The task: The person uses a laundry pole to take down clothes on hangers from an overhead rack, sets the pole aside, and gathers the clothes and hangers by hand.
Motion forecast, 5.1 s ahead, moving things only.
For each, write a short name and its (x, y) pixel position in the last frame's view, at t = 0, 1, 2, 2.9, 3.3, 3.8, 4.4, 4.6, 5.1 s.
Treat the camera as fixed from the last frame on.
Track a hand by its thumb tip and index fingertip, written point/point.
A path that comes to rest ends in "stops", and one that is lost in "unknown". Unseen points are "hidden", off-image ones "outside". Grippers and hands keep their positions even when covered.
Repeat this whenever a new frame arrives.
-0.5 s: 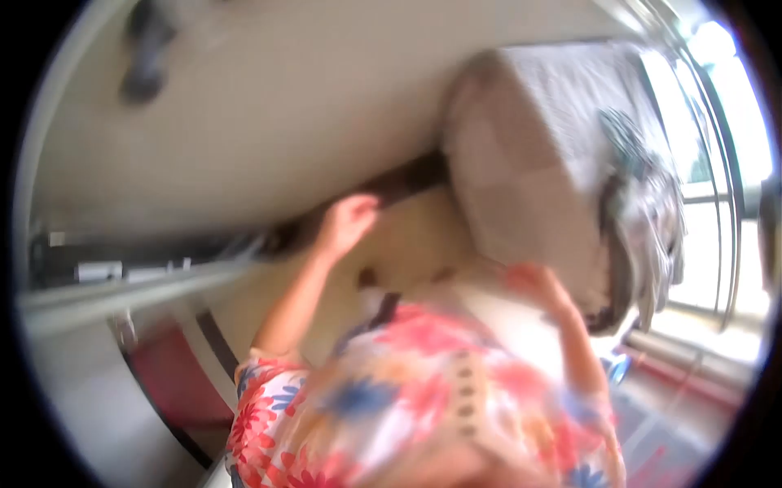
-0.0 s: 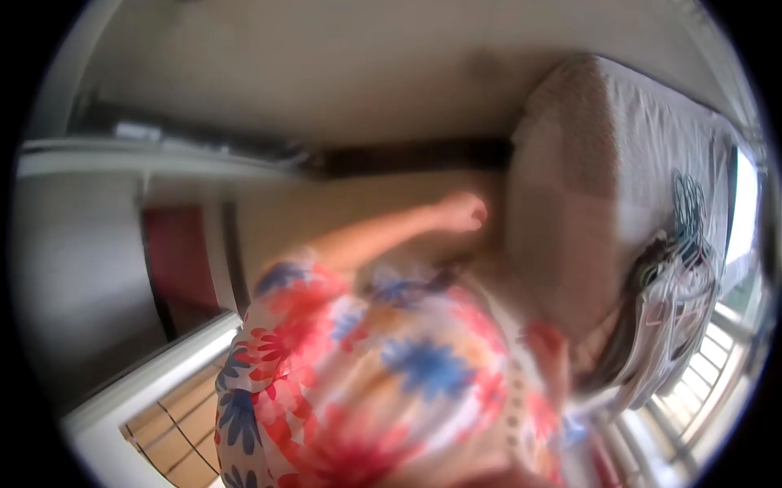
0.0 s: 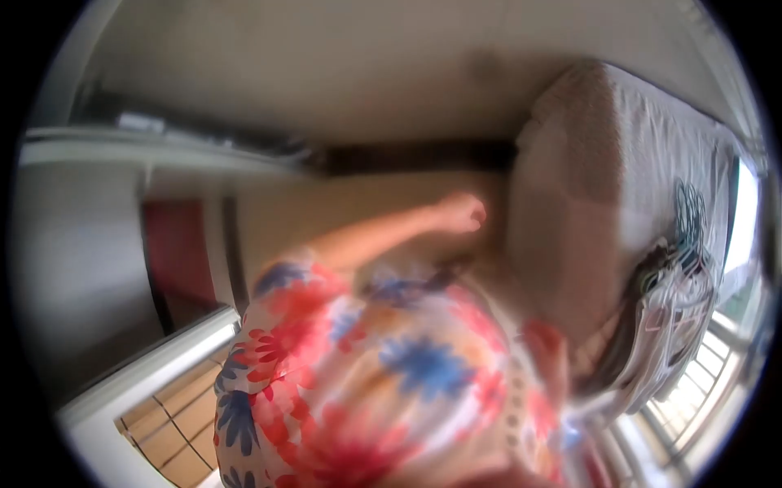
left hand: (477, 224)/(481, 216) (269, 233)/(271, 227) (240, 238)/(242, 233) (214, 106)/(204, 110) (196, 112)/(197, 115) (208, 105)/(204, 107) (216, 108)/(211, 108) (264, 119)/(258, 116) (436, 189)/(442, 181)
right hand: (532, 332)/(530, 324) (277, 62)/(275, 58) (284, 34)/(292, 34) (287, 35)/(292, 35) (285, 36)/(288, 35) (286, 36)/(287, 34) (327, 78)/(327, 75) (407, 156)/(408, 150) (663, 313)/(663, 300)

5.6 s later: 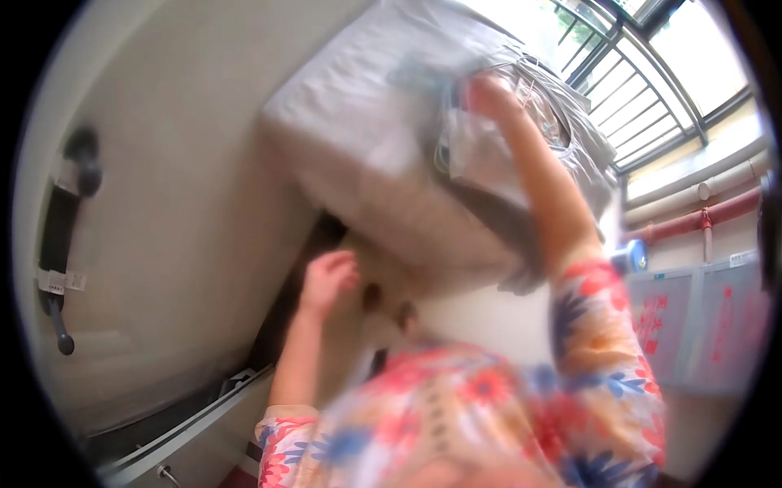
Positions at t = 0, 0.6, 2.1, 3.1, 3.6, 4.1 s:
bundle of clothes on hangers: (513, 134) (481, 69) (479, 92) (463, 75) (478, 67) (504, 85)
left hand: (349, 263)/(352, 254) (436, 94)/(437, 92) (442, 102)/(445, 97) (449, 76)/(450, 83) (456, 71)/(460, 76) (466, 76)/(472, 73)
right hand: (468, 82)/(467, 81) (474, 51)/(475, 56) (450, 68)/(454, 69) (469, 52)/(469, 57) (467, 71)/(469, 64) (479, 65)/(478, 57)

